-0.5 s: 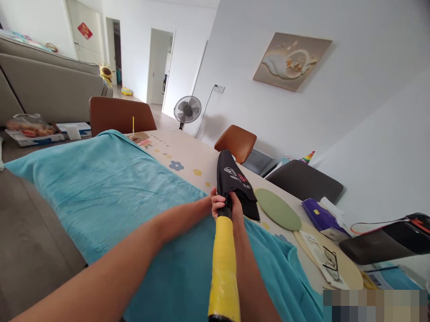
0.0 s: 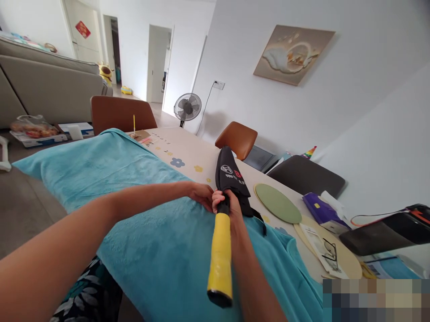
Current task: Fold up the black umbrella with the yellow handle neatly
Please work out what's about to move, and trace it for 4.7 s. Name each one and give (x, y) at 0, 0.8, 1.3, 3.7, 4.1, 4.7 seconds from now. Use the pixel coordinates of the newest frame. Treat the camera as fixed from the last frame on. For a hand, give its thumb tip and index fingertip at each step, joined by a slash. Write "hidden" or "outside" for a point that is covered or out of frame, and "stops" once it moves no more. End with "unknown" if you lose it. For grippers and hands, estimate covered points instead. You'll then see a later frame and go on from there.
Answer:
right hand: (218, 190)/(219, 190) (211, 192)/(210, 194) (211, 194)/(211, 196) (209, 197)/(210, 198) unknown

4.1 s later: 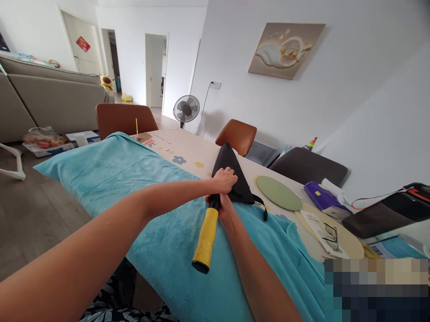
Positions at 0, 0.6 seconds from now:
left hand: (230, 185)/(232, 184) (194, 174)/(195, 178)

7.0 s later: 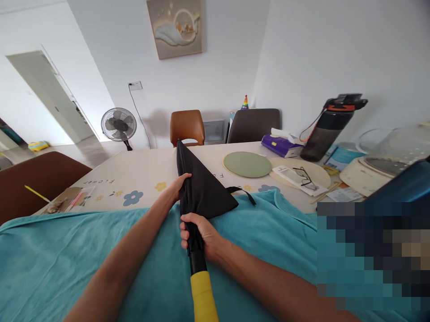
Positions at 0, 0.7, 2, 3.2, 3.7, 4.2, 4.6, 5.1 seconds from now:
black umbrella with yellow handle: (192, 204) (192, 199) (187, 203) (197, 197) (197, 197) (207, 191) (194, 199) (198, 204)
right hand: (182, 217)/(184, 224) (181, 218)/(183, 219) (182, 214)/(188, 217) (188, 203)/(187, 209) (187, 205)/(183, 210) (194, 197)/(197, 199) (183, 216)/(185, 218) (182, 220)/(186, 217)

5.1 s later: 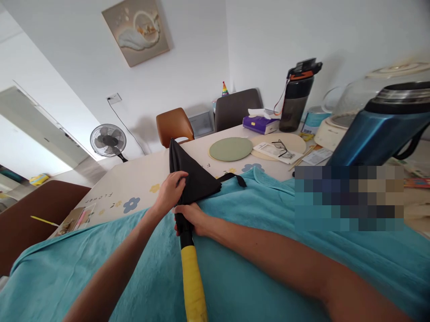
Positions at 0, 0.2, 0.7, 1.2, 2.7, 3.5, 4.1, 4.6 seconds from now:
black umbrella with yellow handle: (185, 195) (184, 193) (185, 193) (180, 192) (186, 187) (184, 190) (185, 188) (183, 186)
left hand: (184, 180)/(189, 176) (208, 178)/(219, 177) (183, 160)/(188, 157) (142, 198)/(143, 198) (176, 182)/(177, 181) (209, 177)/(219, 176) (167, 159)/(166, 156) (147, 189)/(146, 189)
right hand: (174, 212)/(177, 209) (174, 211)/(178, 208) (173, 209)/(177, 210) (174, 203)/(178, 208) (175, 197)/(178, 200) (176, 204)/(178, 203) (176, 203)/(179, 205) (179, 195)/(182, 202)

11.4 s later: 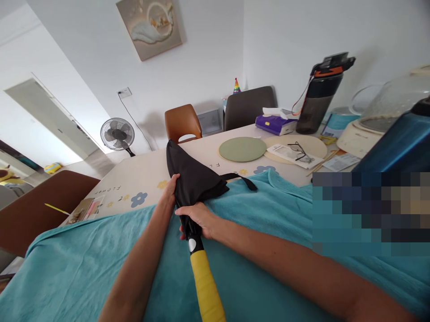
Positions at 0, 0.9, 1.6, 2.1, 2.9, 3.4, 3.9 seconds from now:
black umbrella with yellow handle: (187, 195) (190, 193) (188, 193) (185, 191) (189, 186) (189, 185) (189, 191)
left hand: (180, 175)/(183, 176) (192, 166)/(200, 162) (157, 167)/(159, 166) (154, 192)/(154, 193) (182, 190)/(182, 189) unknown
right hand: (177, 212)/(181, 212) (182, 216)/(184, 215) (178, 207)/(183, 211) (180, 202)/(185, 208) (182, 195)/(184, 199) (182, 199)/(183, 200) (182, 204)/(184, 207)

